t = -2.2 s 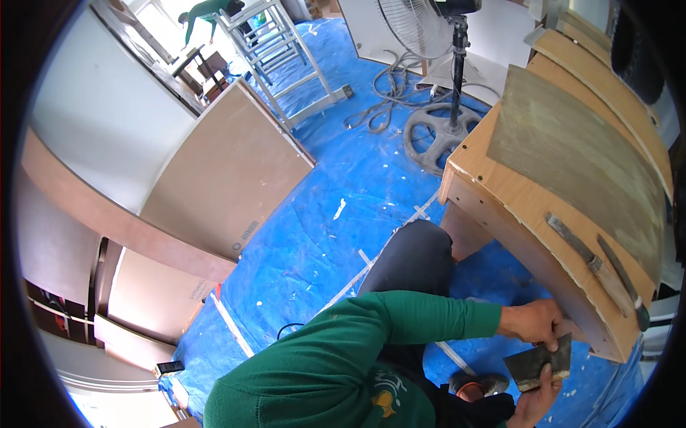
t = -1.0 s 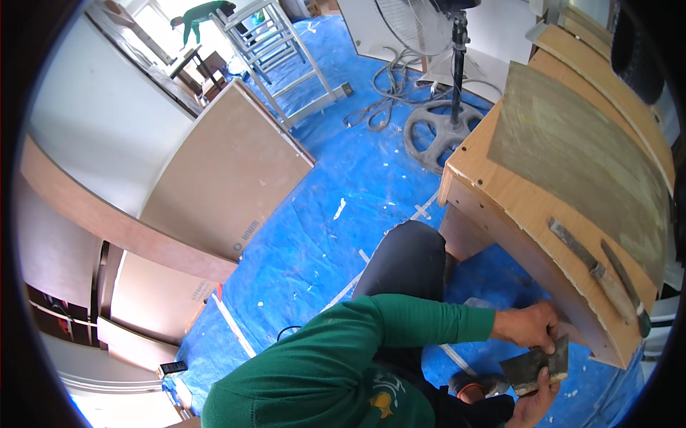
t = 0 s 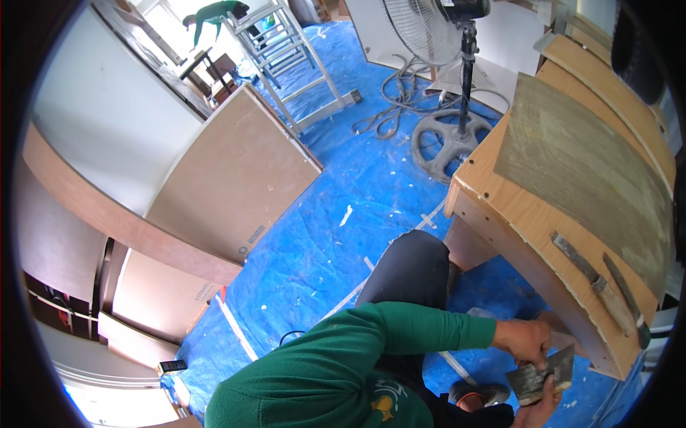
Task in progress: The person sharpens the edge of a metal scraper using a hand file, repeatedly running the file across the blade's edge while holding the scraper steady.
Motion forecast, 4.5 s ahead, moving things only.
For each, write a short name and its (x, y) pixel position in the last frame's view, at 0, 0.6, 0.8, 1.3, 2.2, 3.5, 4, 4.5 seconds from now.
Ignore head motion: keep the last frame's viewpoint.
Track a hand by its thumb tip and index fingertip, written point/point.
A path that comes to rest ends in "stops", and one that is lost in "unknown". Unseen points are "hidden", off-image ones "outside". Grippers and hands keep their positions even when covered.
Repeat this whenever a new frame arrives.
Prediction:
wide metal scraper with wooden grip: (541, 377) (556, 377) (557, 378) (556, 380) (573, 363) (592, 379) (590, 379) (598, 382)
long file with green-black handle: (628, 300) (628, 300) (628, 300) (628, 300) (628, 300) hidden (573, 389) (580, 385)
left hand: (538, 367)/(530, 363) (525, 374)/(522, 372) (525, 372)/(524, 372) (524, 373)/(524, 369) (573, 337)/(572, 344) (601, 356)/(598, 366) (597, 356)/(601, 363) (602, 363)/(607, 364)
right hand: (553, 378)/(552, 368) (557, 383)/(566, 374) (559, 383)/(567, 375) (562, 385)/(567, 371) (537, 409)/(526, 414) unknown

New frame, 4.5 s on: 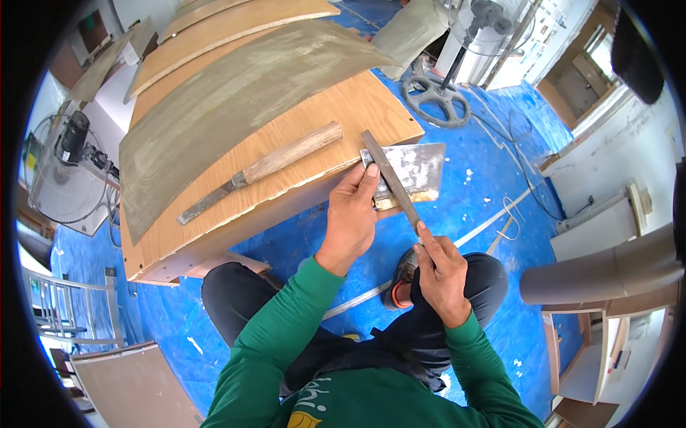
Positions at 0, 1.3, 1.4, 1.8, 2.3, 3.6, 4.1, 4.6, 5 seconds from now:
wide metal scraper with wooden grip: (405, 174) (403, 164) (402, 166) (399, 164) (399, 168) (351, 189) (355, 184) stops
long file with green-black handle: (401, 196) (394, 186) (399, 180) (417, 174) (411, 157) (326, 104) stops
flat file with wooden handle: (255, 172) (255, 172) (255, 172) (255, 172) (255, 172) (249, 130) (348, 207) (348, 206) (354, 213)
left hand: (378, 169)/(390, 159) (376, 172)/(387, 164) (377, 176)/(386, 169) (373, 175)/(380, 164) (371, 175)/(379, 165) (327, 193)/(336, 177) (325, 194)/(334, 180) (324, 189)/(335, 181) (329, 187)/(339, 179)
right hand: (418, 248)/(420, 222) (413, 242)/(415, 217) (421, 235)/(421, 209) (424, 236)/(431, 210) (434, 211)/(444, 191) (299, 140)/(296, 108) (361, 231)/(348, 211) (370, 225)/(352, 225) (363, 241)/(366, 202)

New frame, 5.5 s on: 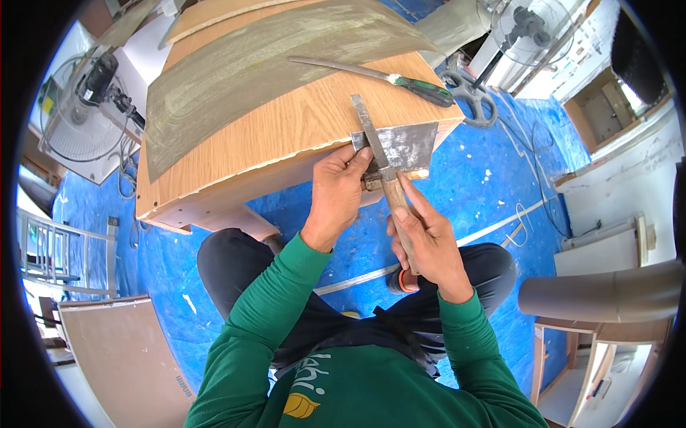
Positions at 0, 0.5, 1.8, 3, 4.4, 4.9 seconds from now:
flat file with wooden handle: (391, 183) (392, 181) (416, 164) (393, 164) (407, 194) (414, 172)
left hand: (367, 151)/(379, 150) (369, 150)/(381, 150) (372, 149)/(376, 166) (377, 151)/(379, 158) (373, 152)/(377, 151) (372, 152)/(372, 160)
right hand: (399, 211)/(399, 177) (399, 213)/(402, 177) (414, 207)/(423, 170) (400, 201)/(407, 157) (412, 234)/(419, 191) (416, 212)/(426, 174)

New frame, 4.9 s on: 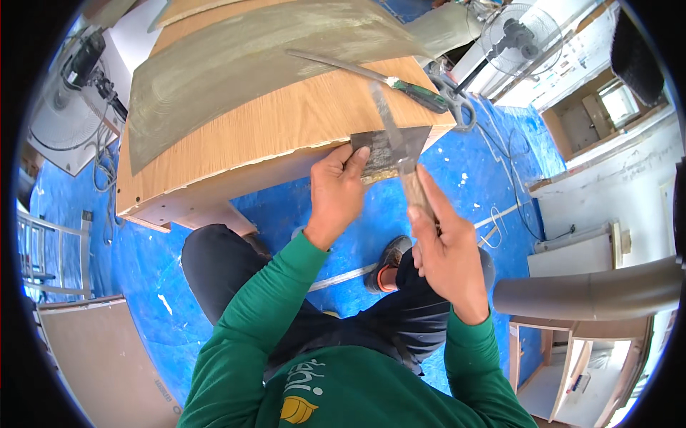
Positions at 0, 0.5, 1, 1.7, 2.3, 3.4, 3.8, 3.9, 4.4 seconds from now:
wide metal scraper with wooden grip: (388, 152) (393, 154) (393, 154) (395, 152) (392, 162) (392, 175) (392, 174) (391, 175) (402, 184)
flat file with wooden handle: (408, 174) (399, 193) (399, 195) (403, 194) (463, 173) (450, 163) (448, 163) (448, 164) (462, 164)
left hand: (365, 152)/(364, 160) (367, 150)/(370, 152) (367, 152)/(370, 155) (369, 153)/(370, 152) (363, 152)/(371, 151) (369, 166)/(371, 145) (368, 163)/(370, 140) (362, 162)/(367, 145) (392, 193)/(399, 178)
right hand: (412, 214)/(421, 178) (406, 231)/(413, 194) (407, 234)/(411, 193) (412, 234)/(417, 190) (430, 198)/(444, 200) (415, 190)/(424, 180) (413, 191)/(422, 182) (413, 190)/(422, 181) (432, 183)/(436, 176)

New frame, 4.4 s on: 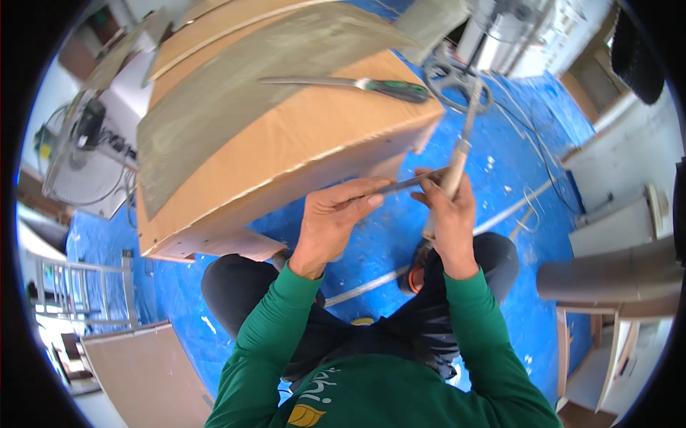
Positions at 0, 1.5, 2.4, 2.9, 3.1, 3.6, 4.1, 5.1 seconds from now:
wide metal scraper with wooden grip: (394, 187) (436, 199) (378, 177) (362, 160) (361, 160) (369, 161) stops
flat file with wooden handle: (460, 153) (473, 152) (453, 154) (402, 182) (378, 185) (367, 200) stops
left hand: (380, 201)/(386, 183) (411, 242)/(429, 238) (342, 168)/(341, 187) (330, 158)/(339, 178) (330, 159)/(341, 175) (331, 161)/(346, 168) stops
right hand: (430, 180)/(435, 171) (458, 182)/(448, 165) (422, 185)/(433, 167) (393, 215)/(409, 176) (379, 222)/(392, 178) (377, 238)/(382, 198) (378, 241)/(380, 199) (380, 246)/(384, 203)

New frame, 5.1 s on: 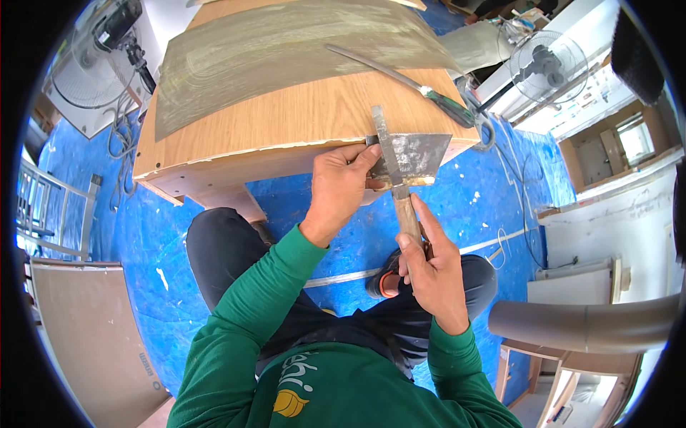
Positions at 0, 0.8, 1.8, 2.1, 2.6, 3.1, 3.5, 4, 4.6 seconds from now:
flat file with wooden handle: (402, 198) (401, 199) (402, 189) (399, 194) (401, 196) (400, 198) (424, 151) (420, 205) (409, 207)
right hand: (403, 238)/(414, 200) (403, 238)/(412, 201) (404, 234)/(414, 196) (403, 237)/(411, 202) (405, 238)/(413, 205) (402, 243)/(412, 207) (415, 199)/(431, 159) (414, 242)/(431, 209) (405, 245)/(419, 209)

